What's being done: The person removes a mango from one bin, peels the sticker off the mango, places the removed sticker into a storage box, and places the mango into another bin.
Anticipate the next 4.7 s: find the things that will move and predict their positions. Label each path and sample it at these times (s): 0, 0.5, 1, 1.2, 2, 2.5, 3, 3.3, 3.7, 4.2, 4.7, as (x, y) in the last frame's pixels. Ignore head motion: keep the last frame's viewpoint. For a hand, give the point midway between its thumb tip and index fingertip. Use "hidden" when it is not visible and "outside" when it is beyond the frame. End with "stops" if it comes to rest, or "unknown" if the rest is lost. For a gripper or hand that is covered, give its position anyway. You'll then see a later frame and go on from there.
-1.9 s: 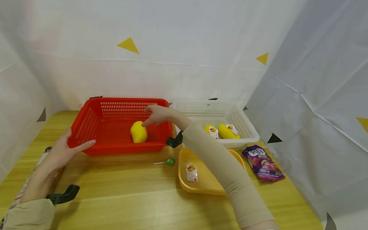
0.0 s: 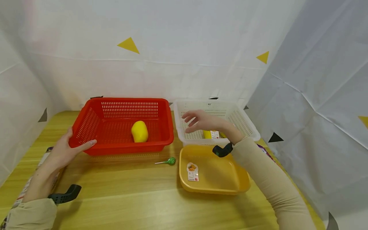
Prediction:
yellow mango: (211, 134) (211, 134) (211, 134) (211, 134) (211, 134) (211, 134) (209, 133) (207, 133) (205, 133) (204, 133) (202, 133)
white and orange fruit sticker: (214, 134) (214, 134) (214, 134) (214, 134) (214, 134) (214, 134) (211, 132) (208, 131) (205, 131) (203, 130) (202, 130)
right hand: (187, 125) (200, 125) (207, 122) (209, 122) (212, 127) (213, 128) (211, 131) (209, 132) (206, 133) (205, 133) (203, 132)

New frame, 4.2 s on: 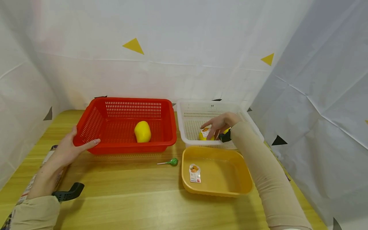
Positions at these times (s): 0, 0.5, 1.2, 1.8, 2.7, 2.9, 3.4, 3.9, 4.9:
yellow mango: (207, 134) (205, 135) (207, 132) (209, 129) (210, 126) (211, 126) (210, 128) (204, 134) (185, 154)
white and orange fruit sticker: (206, 132) (205, 131) (207, 128) (210, 125) (213, 122) (214, 122) (214, 124) (208, 131) (189, 152)
right hand: (207, 134) (205, 134) (207, 130) (210, 127) (213, 123) (213, 122) (213, 125) (208, 131) (189, 151)

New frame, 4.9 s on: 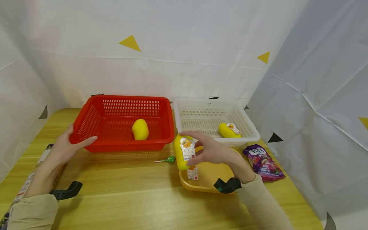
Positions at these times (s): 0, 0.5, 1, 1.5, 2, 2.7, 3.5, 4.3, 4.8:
yellow mango: (183, 151) (170, 163) (160, 171) (151, 180) stops
white and orange fruit sticker: (187, 149) (175, 159) (164, 168) (154, 179) (151, 184) (151, 182) (153, 180) stops
left hand: (86, 129) (88, 129) (88, 128) (91, 129) (85, 124) (130, 144) (154, 179) (158, 179) (158, 179)
right hand: (187, 149) (173, 160) (162, 169) (152, 180) (150, 183) (154, 178) (156, 178) (158, 173) (160, 170)

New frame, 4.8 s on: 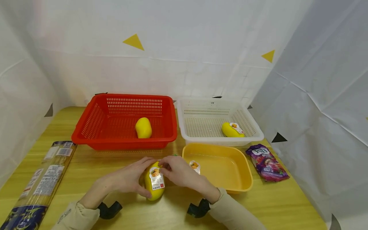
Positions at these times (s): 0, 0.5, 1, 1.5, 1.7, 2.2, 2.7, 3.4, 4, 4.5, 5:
white and orange fruit sticker: (156, 178) (156, 178) (157, 178) (157, 178) (158, 174) (161, 172) (169, 167) (183, 160) (193, 159) (201, 159) (208, 161)
right hand: (163, 169) (161, 168) (162, 169) (163, 169) (164, 168) (167, 165) (175, 161) (189, 157) (198, 158) (206, 158) (214, 161)

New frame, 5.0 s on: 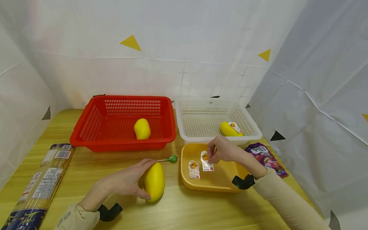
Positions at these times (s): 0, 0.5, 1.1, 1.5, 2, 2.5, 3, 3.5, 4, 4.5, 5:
white and orange fruit sticker: (207, 161) (210, 166) (209, 169) stops
right hand: (213, 161) (215, 165) (214, 169) (214, 170) (214, 171) (217, 168) (218, 165) (215, 162) (196, 160) (176, 164) (165, 167)

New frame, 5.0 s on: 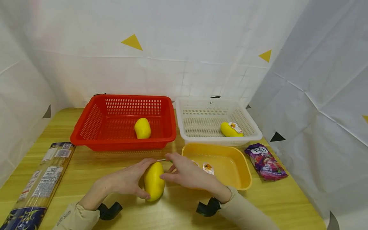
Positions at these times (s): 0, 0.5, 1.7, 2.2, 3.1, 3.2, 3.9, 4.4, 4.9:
yellow mango: (154, 181) (154, 182) (153, 182) (152, 183) (151, 184) (151, 184) (152, 170) (154, 155) (154, 140)
left hand: (159, 178) (159, 179) (127, 148) (98, 128) (96, 131) stops
right hand: (165, 166) (160, 172) (157, 173) (156, 173) (154, 175) (154, 175) (155, 162) (157, 147) (157, 131)

